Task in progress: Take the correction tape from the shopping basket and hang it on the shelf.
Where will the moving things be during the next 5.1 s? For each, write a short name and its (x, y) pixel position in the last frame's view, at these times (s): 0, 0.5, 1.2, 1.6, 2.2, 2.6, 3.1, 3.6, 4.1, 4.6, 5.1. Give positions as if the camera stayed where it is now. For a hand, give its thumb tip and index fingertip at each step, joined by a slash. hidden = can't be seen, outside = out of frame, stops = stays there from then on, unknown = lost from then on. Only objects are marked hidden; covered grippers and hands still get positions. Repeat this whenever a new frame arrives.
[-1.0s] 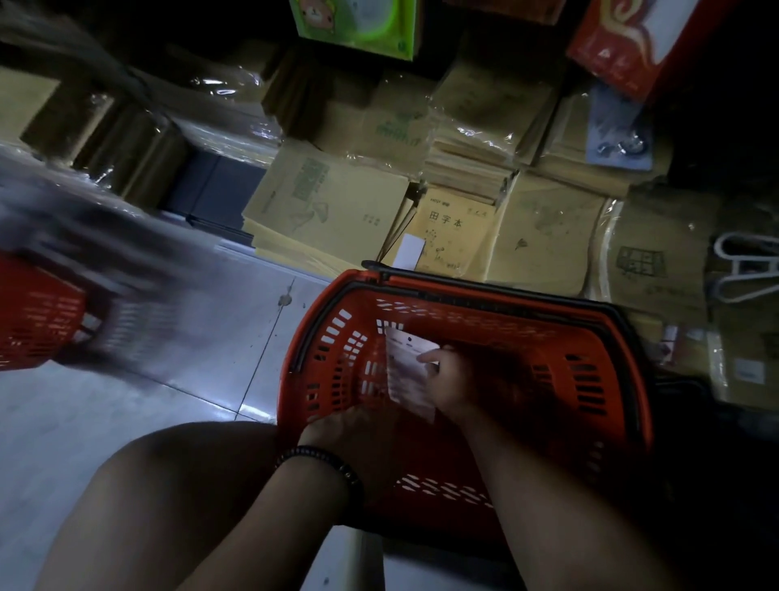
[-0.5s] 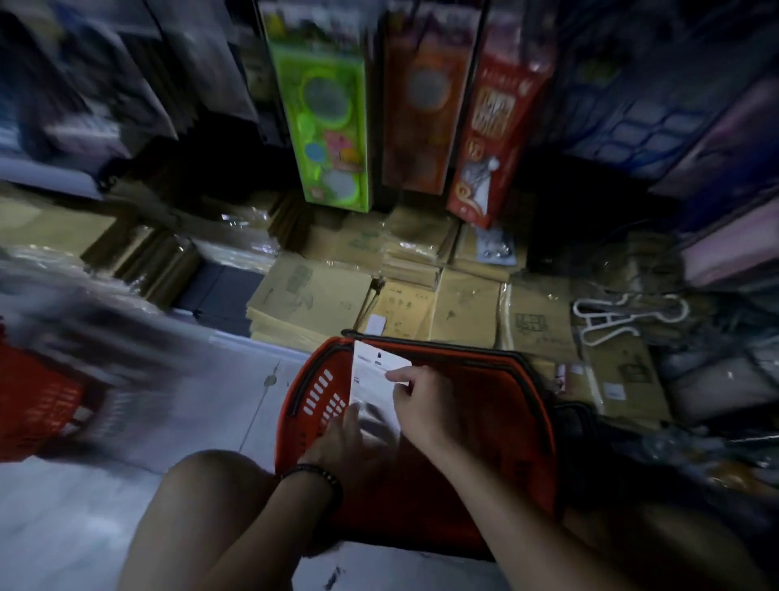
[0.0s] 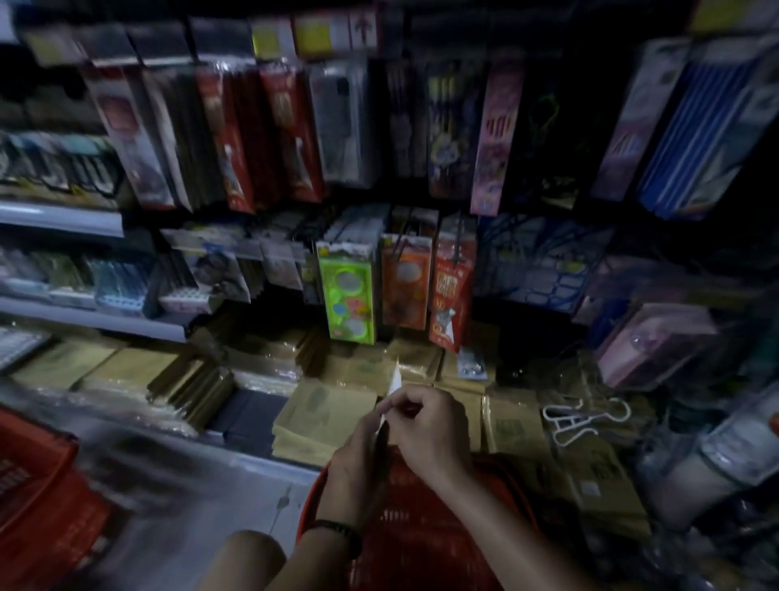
correction tape multipack on yellow and white card: (387, 417) (396, 245) outside outside outside outside outside outside outside stops
left hand: (387, 447)/(385, 403) (385, 272)/(374, 245) outside outside outside outside outside outside outside outside (668, 2)/outside
right hand: (390, 409)/(381, 412) (422, 312)/(410, 213) (430, 31)/outside outside outside outside outside outside outside outside outside

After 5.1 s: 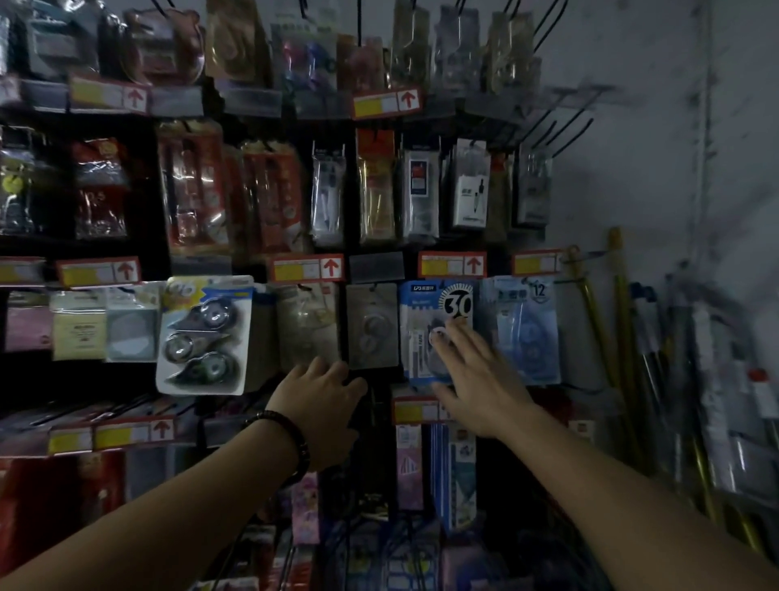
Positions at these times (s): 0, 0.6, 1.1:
left hand: (364, 426)/(366, 380) (389, 423)/(390, 380) (395, 437)/(395, 393)
right hand: (431, 377)/(439, 325) (438, 366)/(439, 327) (501, 373)/(522, 317)

